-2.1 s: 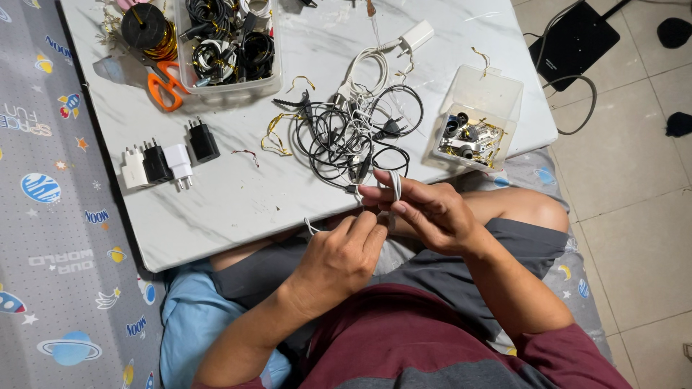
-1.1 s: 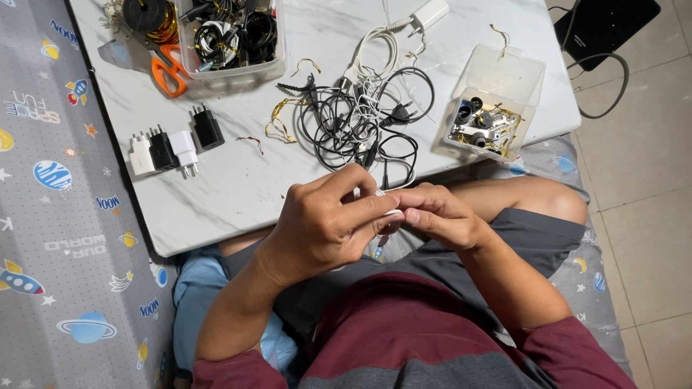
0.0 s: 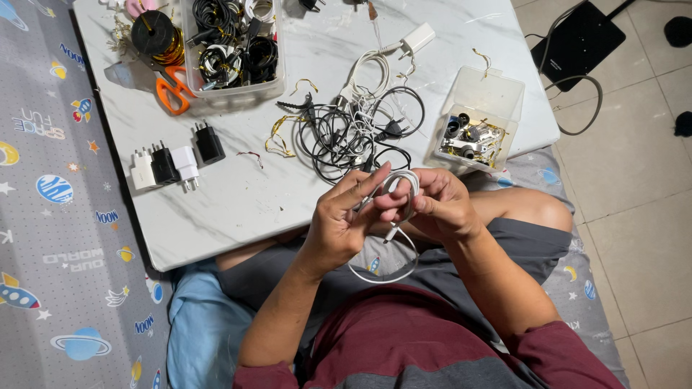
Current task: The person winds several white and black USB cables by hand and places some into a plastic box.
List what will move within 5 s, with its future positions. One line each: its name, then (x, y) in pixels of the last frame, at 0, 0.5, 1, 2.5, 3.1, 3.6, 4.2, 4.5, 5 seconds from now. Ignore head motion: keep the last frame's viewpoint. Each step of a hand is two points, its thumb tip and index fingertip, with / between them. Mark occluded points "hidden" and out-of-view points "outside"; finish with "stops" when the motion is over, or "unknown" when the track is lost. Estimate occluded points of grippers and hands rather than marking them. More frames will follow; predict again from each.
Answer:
white USB cable: (402, 189) (398, 170) (378, 218) (396, 224) (397, 175) (377, 227) (380, 217) (367, 216) (377, 214)
left hand: (379, 205)/(389, 169) (380, 244)/(382, 233) (371, 223)/(363, 214) (352, 225)/(348, 207) (378, 252)/(382, 240) (366, 229)/(358, 218) (364, 219)/(370, 194) (347, 208)/(350, 194) (359, 214)/(367, 198)
right hand: (419, 199)/(395, 187) (391, 186)/(377, 161) (387, 231)/(362, 224) (418, 226)/(393, 232) (390, 192)/(378, 168) (387, 241)/(365, 237) (397, 219)/(376, 231) (388, 212)/(370, 222) (398, 206)/(375, 225)

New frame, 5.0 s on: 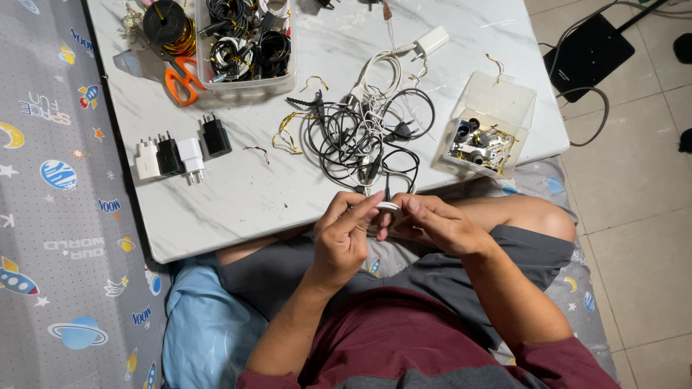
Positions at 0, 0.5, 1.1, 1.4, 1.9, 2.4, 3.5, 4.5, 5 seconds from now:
white USB cable: (389, 211) (380, 209) (392, 214) (406, 216) (437, 202) (413, 195) (391, 172) (399, 169) (390, 172)
red twist tie: (258, 149) (258, 149) (258, 149) (258, 149) (258, 149) (266, 159) (383, 180) hidden hidden
left hand: (371, 210)/(382, 193) (375, 220)/(371, 198) (383, 229)/(374, 195) (350, 206)/(327, 170) (264, 170)/(238, 149) (262, 165)/(256, 168) (375, 191)/(384, 184) (389, 181)/(396, 175) (393, 190)/(400, 174)
right hand: (411, 203)/(386, 222) (409, 195)/(411, 222) (419, 207)/(409, 226) (433, 204)/(432, 225) (466, 190)/(465, 214) (440, 187)/(434, 212) (405, 176)/(400, 174) (412, 169)/(408, 162) (404, 167)/(404, 162)

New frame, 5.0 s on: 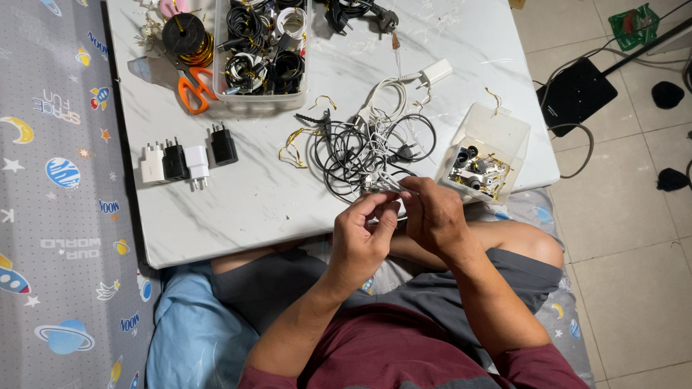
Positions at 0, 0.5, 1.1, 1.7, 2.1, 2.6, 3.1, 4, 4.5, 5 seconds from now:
white USB cable: (391, 192) (393, 197) (395, 205) (387, 228) (388, 221) (393, 215) (399, 200) (416, 202) (419, 213) (421, 218)
red twist tie: hidden hidden hidden (398, 221) (402, 213) (407, 200) hidden hidden hidden hidden
left hand: (394, 210)/(401, 195) (388, 211)/(387, 204) (394, 219)/(394, 211) (389, 206)/(390, 206) (396, 201)/(397, 204) (399, 204)/(404, 206) (395, 217)/(396, 210) (409, 193)/(409, 191) (408, 209)/(410, 201) (413, 213)/(416, 191)
right hand: (405, 189)/(405, 184) (401, 192)/(403, 185) (404, 195)/(402, 186) (401, 223)/(410, 216) (404, 217)/(413, 212) (414, 203)/(417, 201) (417, 185)/(416, 186) (421, 183)/(424, 178) (418, 204)/(417, 191) (419, 200)/(418, 196)

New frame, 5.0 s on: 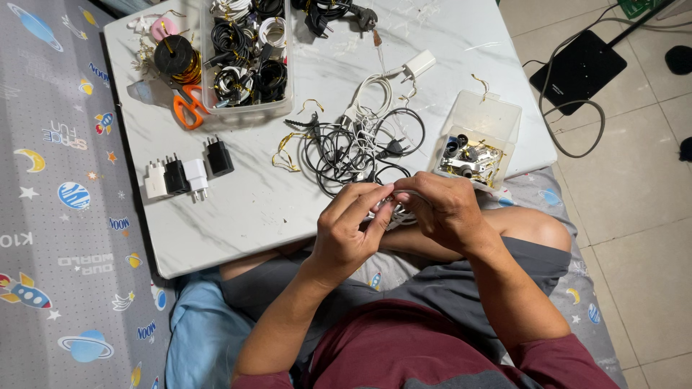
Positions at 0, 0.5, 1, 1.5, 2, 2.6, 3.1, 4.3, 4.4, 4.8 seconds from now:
white USB cable: (401, 210) (409, 206) (410, 206) (417, 211) (420, 228) (407, 230) (402, 218) (373, 207) (373, 204) (366, 221)
red twist tie: hidden hidden hidden (392, 211) hidden hidden hidden (358, 217) (356, 213) hidden
left hand: (393, 205)/(391, 184) (388, 204)/(388, 197) (386, 205)/(385, 200) (383, 221)/(388, 209) (384, 235)/(397, 226) (382, 239)/(381, 227) (377, 220)/(369, 215) (357, 223)/(349, 216) (352, 219)/(346, 213) (371, 228)/(355, 194)
right hand: (400, 193)/(399, 189) (396, 208)/(397, 196) (403, 208)/(396, 198) (403, 211)/(398, 207) (410, 231)/(402, 231) (397, 232)/(390, 235) (387, 224)/(390, 222) (394, 207)/(374, 207) (394, 208)/(377, 204) (382, 220)/(376, 212)

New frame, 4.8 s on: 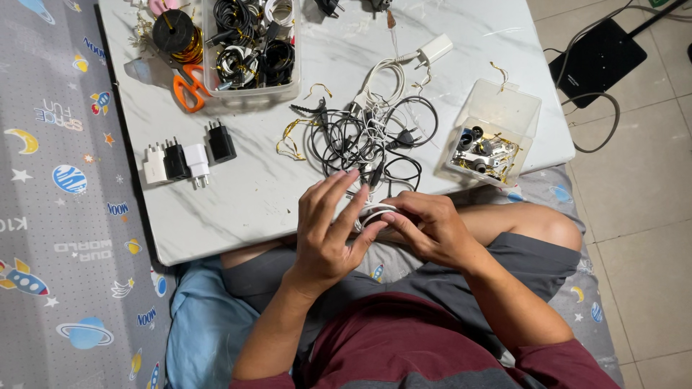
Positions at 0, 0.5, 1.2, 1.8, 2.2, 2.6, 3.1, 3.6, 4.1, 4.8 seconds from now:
white USB cable: (374, 214) (372, 209) (366, 224) (370, 221) (344, 209) (278, 204) (288, 174) (326, 164) (337, 165) (343, 173)
gold twist tie: (319, 85) (319, 85) (319, 85) (319, 85) (319, 85) (307, 74) (319, 121) (335, 180) (341, 183) (348, 198)
left hand: (380, 222)/(365, 187) (362, 208)/(365, 190) (366, 228)/(363, 219) (365, 222)/(367, 215) (329, 205)/(329, 199) (259, 199)/(266, 191) (273, 171)/(272, 159) (328, 170)/(314, 160) (333, 174)/(320, 164) (329, 181)/(325, 172)
right hand: (390, 213)/(383, 204) (388, 207)/(386, 230) (389, 215)/(387, 241) (394, 217)/(390, 242) (356, 190)/(357, 201) (309, 90)/(312, 81) (322, 143)/(323, 138) (337, 163)/(350, 168) (343, 167)/(359, 170) (344, 193)/(341, 187)

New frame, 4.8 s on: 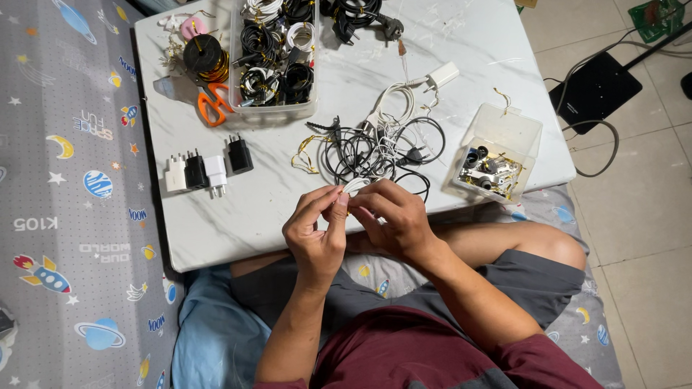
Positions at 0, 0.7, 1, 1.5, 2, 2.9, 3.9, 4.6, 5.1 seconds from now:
white USB cable: (357, 188) (374, 225) (374, 225) (374, 214) (372, 213) (392, 220) (400, 225) (412, 217) (412, 219)
gold twist tie: (360, 212) (369, 228) (373, 227) (367, 201) (363, 204) (381, 205) (390, 209) stops
left hand: (344, 195)/(341, 187) (363, 225)/(369, 222) (370, 223)/(370, 220) (360, 201)/(359, 196) (356, 202)/(358, 202) (373, 209)/(376, 206) (382, 210)/(380, 207) (385, 212)/(390, 203) (387, 213)/(387, 206)
right hand: (357, 207)/(355, 201) (370, 215)/(371, 217) (375, 212)/(371, 212) (379, 208)/(372, 198) (373, 214)/(369, 194) (388, 214)/(386, 199) (398, 218)/(389, 205) (401, 210)/(397, 199) (402, 211)/(399, 204)

